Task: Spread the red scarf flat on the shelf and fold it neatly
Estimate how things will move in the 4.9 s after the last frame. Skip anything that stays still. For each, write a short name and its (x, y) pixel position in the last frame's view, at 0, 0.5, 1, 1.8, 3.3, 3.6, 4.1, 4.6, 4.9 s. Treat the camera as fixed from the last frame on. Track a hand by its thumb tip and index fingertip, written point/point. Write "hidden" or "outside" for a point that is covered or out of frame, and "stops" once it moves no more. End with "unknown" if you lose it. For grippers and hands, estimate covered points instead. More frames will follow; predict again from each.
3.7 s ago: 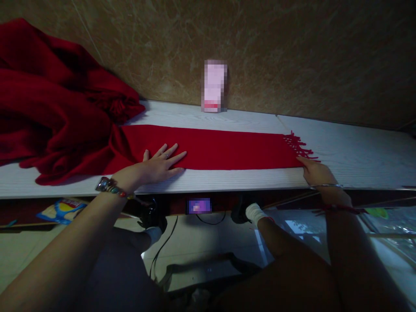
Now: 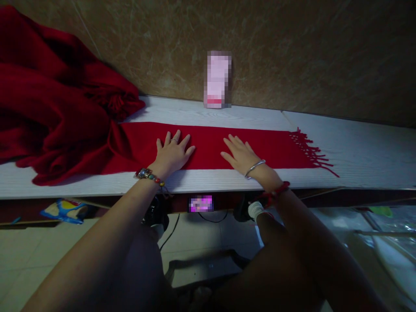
left hand: (193, 146)/(188, 136) (191, 147)/(188, 137) (191, 147)/(188, 137) (225, 168)/(235, 163) (233, 162)/(233, 163) (234, 162)/(234, 163) (234, 163)/(236, 162) (234, 166)/(237, 165) (230, 165)/(238, 165)
right hand: (220, 153)/(220, 140) (218, 157)/(216, 144) (270, 156)/(268, 147) (268, 170)/(259, 164) (277, 161)/(271, 163) (279, 160)/(276, 163) (287, 162)/(282, 164) (297, 162)/(290, 164) (303, 164)/(298, 167)

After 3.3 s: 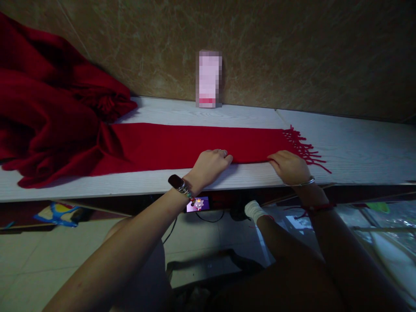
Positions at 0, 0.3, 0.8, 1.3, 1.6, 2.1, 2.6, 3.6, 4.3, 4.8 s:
left hand: (224, 161)/(225, 162) (226, 160)/(226, 161) (226, 161)/(228, 160) (226, 164)/(230, 163) (222, 163)/(230, 164) (220, 163)/(229, 163) (220, 163)/(228, 163) (219, 163)/(230, 162) (224, 161)/(226, 151) (226, 167)/(231, 158)
right hand: (269, 159)/(263, 160) (271, 158)/(268, 161) (280, 159)/(275, 161) (289, 160)/(283, 161) (295, 161)/(290, 164) (296, 159)/(292, 162) (295, 161)/(292, 162) (309, 163)/(303, 164) (248, 159)/(243, 155) (260, 167)/(253, 165)

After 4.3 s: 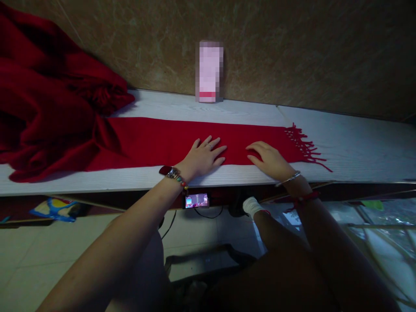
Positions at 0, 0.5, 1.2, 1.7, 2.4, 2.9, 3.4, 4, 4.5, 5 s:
left hand: (224, 158)/(225, 147) (226, 164)/(231, 154) (224, 157)/(226, 156) (225, 156)/(226, 158) (228, 170)/(234, 170) (226, 175)/(234, 169) (228, 168)/(232, 157) (193, 142)/(188, 131) (191, 142)/(187, 132) (190, 143)/(186, 132)
right hand: (248, 155)/(243, 152) (260, 163)/(253, 162) (260, 157)/(255, 160) (262, 159)/(256, 161) (263, 165)/(255, 168) (248, 154)/(244, 143) (282, 144)/(282, 140) (202, 146)/(200, 134) (253, 141)/(252, 133) unknown

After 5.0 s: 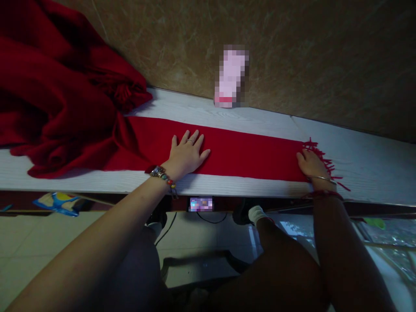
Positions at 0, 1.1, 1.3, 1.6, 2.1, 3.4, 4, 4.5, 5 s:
left hand: (208, 149)/(202, 136) (199, 139)/(192, 128) (199, 139)/(192, 128) unknown

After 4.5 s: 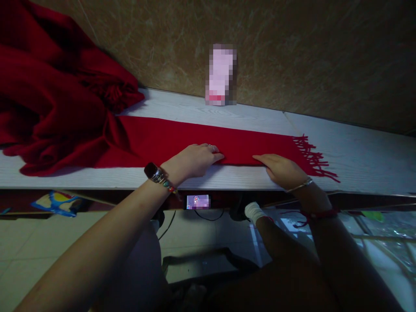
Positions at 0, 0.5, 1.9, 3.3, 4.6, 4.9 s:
left hand: (209, 161)/(224, 157) (215, 156)/(220, 156) (215, 166)/(229, 167) (215, 164)/(220, 165) (218, 165)/(224, 163) (218, 165)/(225, 163)
right hand: (267, 166)/(249, 159) (261, 166)/(257, 168) (272, 169)/(264, 173) (276, 170)/(270, 174) (270, 167)/(261, 165) (270, 167)/(262, 164)

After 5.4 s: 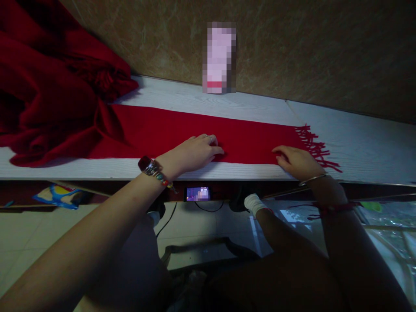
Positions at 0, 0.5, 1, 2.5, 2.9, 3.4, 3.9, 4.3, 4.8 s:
left hand: (216, 155)/(223, 153) (212, 156)/(214, 142) (214, 157)/(214, 142) (220, 154)/(220, 137) (239, 160)/(243, 155) (262, 158)/(260, 155) (290, 160)/(286, 162) (288, 158)/(285, 158) (283, 155)/(283, 155)
right hand: (277, 157)/(270, 155) (249, 157)/(245, 145) (282, 155)/(279, 145) (304, 146)/(304, 135) (296, 166)/(285, 161) (302, 159)/(290, 158) (304, 158)/(295, 160) (308, 157)/(301, 160) (310, 155)/(304, 156)

